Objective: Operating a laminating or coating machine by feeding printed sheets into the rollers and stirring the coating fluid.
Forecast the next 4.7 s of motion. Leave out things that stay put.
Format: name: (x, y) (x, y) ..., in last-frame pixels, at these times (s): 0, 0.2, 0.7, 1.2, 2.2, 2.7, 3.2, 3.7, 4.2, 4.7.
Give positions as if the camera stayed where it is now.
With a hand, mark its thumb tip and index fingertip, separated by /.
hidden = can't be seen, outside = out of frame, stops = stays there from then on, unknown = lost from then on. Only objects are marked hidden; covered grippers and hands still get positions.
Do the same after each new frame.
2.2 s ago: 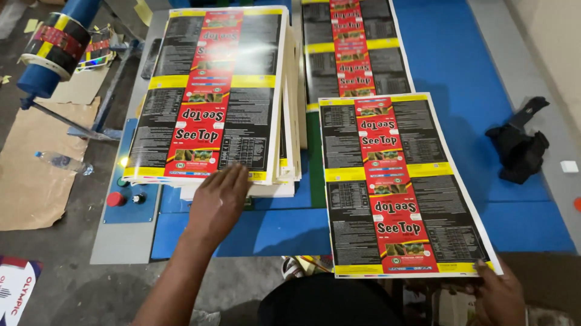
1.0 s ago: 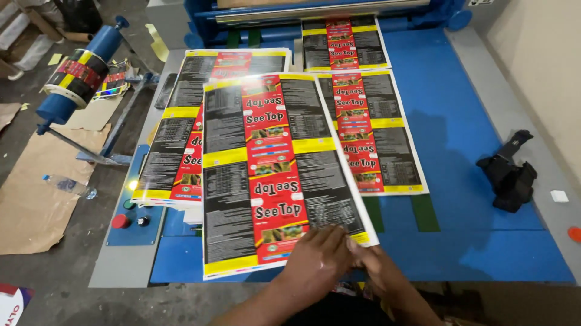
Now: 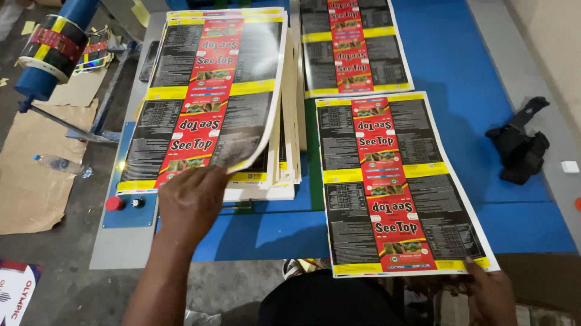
SeeTop printed sheet: (389, 174) (370, 164) (349, 104) (349, 104) (349, 104) (349, 104) (349, 104) hidden hidden hidden
SeeTop printed sheet: (207, 92) (209, 101) (205, 102) (261, 144) (365, 155) (352, 28) stops
SeeTop printed sheet: hidden hidden (249, 154) (249, 154) (206, 106) (201, 96) (280, 134) (403, 160) (383, 155) (379, 101)
SeeTop printed sheet: hidden hidden hidden hidden hidden (246, 132) (246, 132) (223, 96) (224, 102) (222, 82)
left hand: (226, 176)/(224, 176) (251, 202)/(238, 204) (203, 179)/(200, 169) (341, 254)/(337, 221) (236, 212)/(225, 211) (191, 174)/(185, 164) (316, 233)/(309, 210) (244, 188)/(247, 178) (268, 209)/(253, 192) (123, 209)/(126, 209)
right hand: (466, 260)/(461, 259) (449, 245)/(446, 247) (433, 203)/(437, 193) (359, 221)/(350, 227) (440, 234)/(436, 230) (423, 208)/(426, 196) (373, 213)/(368, 211) (485, 261)/(482, 253) (454, 237)/(451, 232) (466, 209)/(459, 200)

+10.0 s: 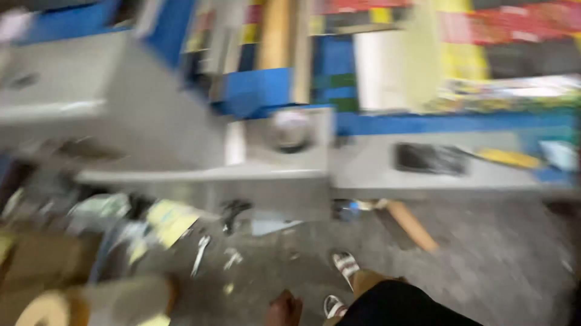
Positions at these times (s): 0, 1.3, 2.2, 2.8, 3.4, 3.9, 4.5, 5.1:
SeeTop printed sheet: (517, 32) outside outside (553, 25) (451, 47) (479, 35) (487, 21) (486, 2)
left hand: (302, 308)/(292, 314) (508, 132)/(503, 141) outside (473, 262)/(492, 296) (509, 287)/(521, 302) (515, 291)/(527, 309) (515, 297)/(525, 312) (549, 118)/(545, 126)
right hand: (389, 96)/(377, 87) outside/(574, 143) (558, 61)/(532, 74) unknown

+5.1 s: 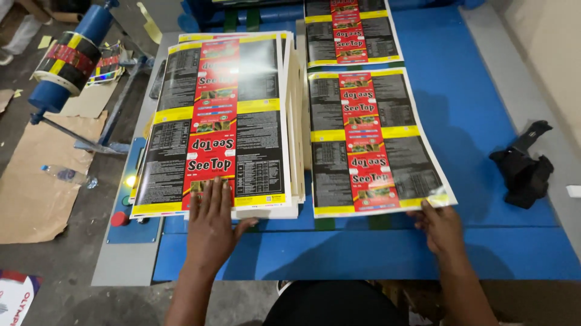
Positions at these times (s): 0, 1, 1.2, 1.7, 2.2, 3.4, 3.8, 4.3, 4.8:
SeeTop printed sheet: (365, 133) (342, 18) (342, 18) (342, 18) (342, 18) (342, 18) hidden hidden hidden
SeeTop printed sheet: (214, 110) (214, 125) (241, 116) (378, 135) (373, 141) (353, 12) stops
SeeTop printed sheet: hidden (274, 169) (274, 169) (223, 117) (219, 120) (336, 150) (387, 161) (376, 161) (364, 123)
left hand: (247, 214)/(221, 184) (221, 192)/(215, 189) (284, 211)/(286, 188) (253, 223)/(242, 195) (229, 209)/(228, 198) (259, 221)/(245, 195) (239, 208)/(234, 190) (242, 214)/(234, 212) (229, 211)/(231, 201)
right hand: (425, 202)/(421, 198) (349, 207)/(345, 193) (324, 211)/(316, 190) (448, 232)/(445, 224) (424, 223)/(420, 216) (427, 233)/(423, 226) (458, 253)/(455, 243) (442, 251)/(437, 243) (417, 197)/(413, 192)

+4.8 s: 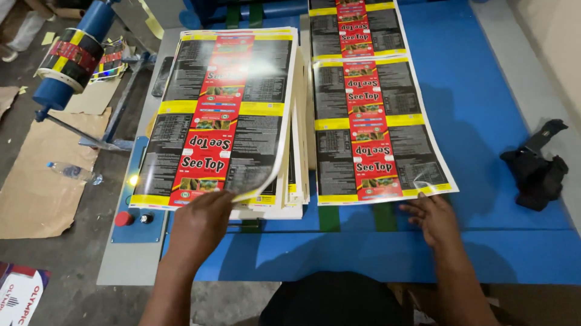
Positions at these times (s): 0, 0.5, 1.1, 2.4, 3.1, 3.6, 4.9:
SeeTop printed sheet: (369, 122) (367, 102) (367, 102) (367, 102) hidden hidden hidden
SeeTop printed sheet: (216, 109) (265, 138) (362, 150) (373, 129) (274, 97) stops
SeeTop printed sheet: hidden (182, 113) (182, 113) (217, 128) (329, 119) (401, 160) (375, 110)
SeeTop printed sheet: hidden hidden hidden hidden (184, 106) (184, 106) (223, 109)
left hand: (230, 211)/(231, 200) (327, 241)/(327, 221) (238, 218)/(230, 196) (216, 220)/(219, 209) (151, 197)/(148, 198) (154, 208)/(137, 215) (227, 217)/(231, 200)
right hand: (420, 199)/(416, 193) (349, 228)/(339, 214) (454, 241)/(451, 234) (440, 209)/(436, 199) (420, 228)/(422, 212) (485, 248)/(478, 239) (426, 171)/(422, 167)

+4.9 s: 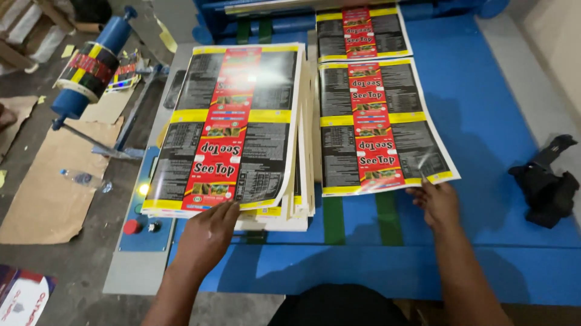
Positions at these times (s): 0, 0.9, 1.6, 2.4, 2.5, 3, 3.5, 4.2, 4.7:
SeeTop printed sheet: (374, 120) (359, 20) (359, 20) (359, 20) (359, 20) hidden hidden hidden hidden
SeeTop printed sheet: (227, 117) (246, 112) (395, 146) (369, 90) (369, 90) (369, 90) (369, 90) (369, 90) hidden
SeeTop printed sheet: hidden (172, 142) (232, 125) (237, 129) (253, 117) (366, 143) (382, 148) (368, 81) (368, 81)
SeeTop printed sheet: hidden hidden hidden (169, 143) (169, 143) (169, 143) (235, 101) (247, 113) (329, 142)
left hand: (229, 221)/(233, 205) (287, 217)/(289, 198) (225, 223)/(234, 203) (233, 227)/(236, 212) (265, 228)/(270, 210) (280, 228)/(268, 201) (238, 217)/(245, 200) (279, 231)/(281, 220) (279, 220)/(269, 201)
right hand: (424, 179)/(421, 175) (341, 213)/(332, 197) (453, 228)/(450, 226) (408, 177)/(408, 169) (380, 201)/(377, 187) (430, 234)/(431, 231) (430, 228)/(430, 227) (369, 214)/(365, 203) (423, 228)/(418, 225)

